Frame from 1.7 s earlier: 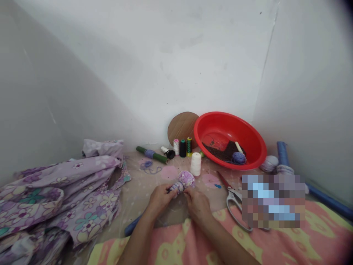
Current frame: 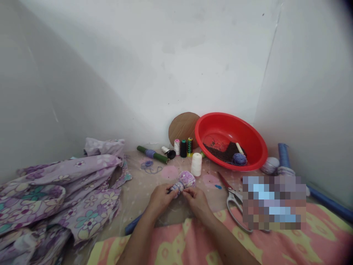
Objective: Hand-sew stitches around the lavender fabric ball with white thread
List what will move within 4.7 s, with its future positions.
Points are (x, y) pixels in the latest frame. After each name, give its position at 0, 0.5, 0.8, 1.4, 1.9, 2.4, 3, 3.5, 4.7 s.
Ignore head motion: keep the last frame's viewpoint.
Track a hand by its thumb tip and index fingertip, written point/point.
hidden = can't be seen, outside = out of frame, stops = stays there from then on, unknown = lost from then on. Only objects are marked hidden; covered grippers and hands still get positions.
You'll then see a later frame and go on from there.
sewing needle with white thread: hidden hidden hidden hidden (198, 177) (212, 170) (185, 188) hidden hidden
left hand: (177, 191)/(179, 190) (178, 192)/(179, 191) (179, 193)/(178, 189) (182, 198)/(177, 191) (180, 197)/(178, 191) (180, 195)/(178, 191) (179, 192)/(180, 191) stops
right hand: (185, 193)/(182, 195) (186, 193)/(183, 193) (186, 195)/(182, 190) (184, 189)/(182, 189) (200, 174)/(198, 177) (213, 174)/(211, 170) (189, 191)/(184, 191) (188, 194)/(181, 190) (187, 196)/(184, 195)

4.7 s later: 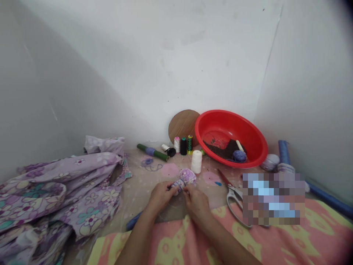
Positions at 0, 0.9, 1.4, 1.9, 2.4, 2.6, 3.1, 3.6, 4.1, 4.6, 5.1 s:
right hand: (187, 192)/(184, 192) (186, 192)/(181, 192) (186, 193)/(180, 194) (185, 192)/(180, 194) (186, 191)/(182, 193) (185, 190)/(182, 192) (186, 191)/(183, 192) (186, 191)/(183, 188) (188, 185)/(186, 183) (185, 181)/(183, 182) (207, 168)/(205, 168)

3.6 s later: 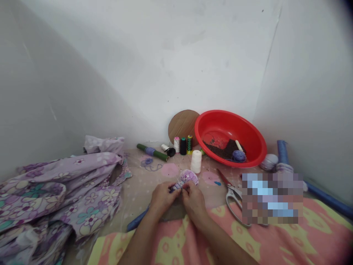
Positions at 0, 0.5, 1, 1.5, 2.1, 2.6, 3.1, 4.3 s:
sewing needle with white thread: hidden hidden hidden (203, 168) (205, 166) (186, 180) hidden hidden
right hand: (186, 191)/(183, 188) (188, 184)/(186, 183) (185, 180)/(183, 182) (206, 168)/(205, 168) (206, 173)/(203, 168) (191, 183)/(187, 182) (188, 190)/(183, 189) (187, 190)/(182, 191)

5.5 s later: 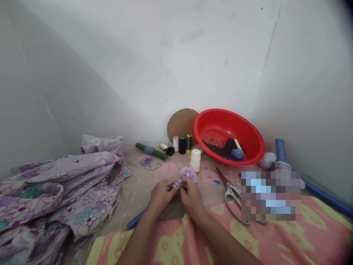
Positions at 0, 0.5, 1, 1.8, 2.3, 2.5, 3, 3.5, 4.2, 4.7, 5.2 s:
lavender fabric ball on a blue rod: (183, 179) (181, 182) (178, 187) (184, 182) (184, 182) (183, 181) (182, 178) stops
sewing needle with white thread: hidden hidden hidden (202, 166) (197, 169) (193, 173) (184, 181) hidden hidden hidden hidden
right hand: (184, 189)/(181, 185) (185, 183)/(184, 183) (183, 178)/(181, 181) (204, 172)/(201, 166) (199, 173)/(196, 170) (196, 176)/(192, 175) (189, 184)/(185, 184) (187, 188)/(182, 185) (187, 188)/(181, 185) (187, 189)/(184, 188) (185, 188)/(183, 189)

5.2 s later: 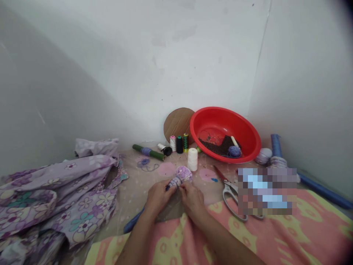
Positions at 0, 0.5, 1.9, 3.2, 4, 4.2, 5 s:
lavender fabric ball on a blue rod: (179, 178) (180, 178) (176, 186) (181, 182) (180, 180) stops
sewing needle with white thread: hidden hidden hidden (215, 159) (187, 179) (185, 181) hidden
right hand: (183, 188)/(180, 189) (182, 187)/(180, 186) (180, 180)/(177, 181) (216, 162)/(215, 165) (190, 181)/(186, 184) (189, 183)/(185, 186) (187, 189)/(182, 187)

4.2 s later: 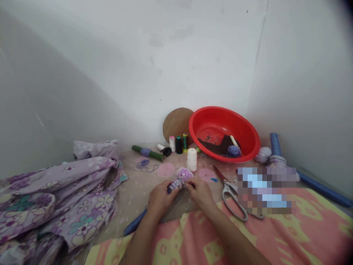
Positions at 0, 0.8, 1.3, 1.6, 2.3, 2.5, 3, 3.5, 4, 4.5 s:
right hand: (188, 184)/(185, 186) (187, 189)/(181, 188) (186, 190)/(179, 187) (186, 190)/(179, 187) (185, 190)/(179, 187) (186, 190)/(182, 189) (185, 189)/(181, 192) (183, 188)/(180, 189) (184, 192)/(180, 185) (181, 184)/(180, 184)

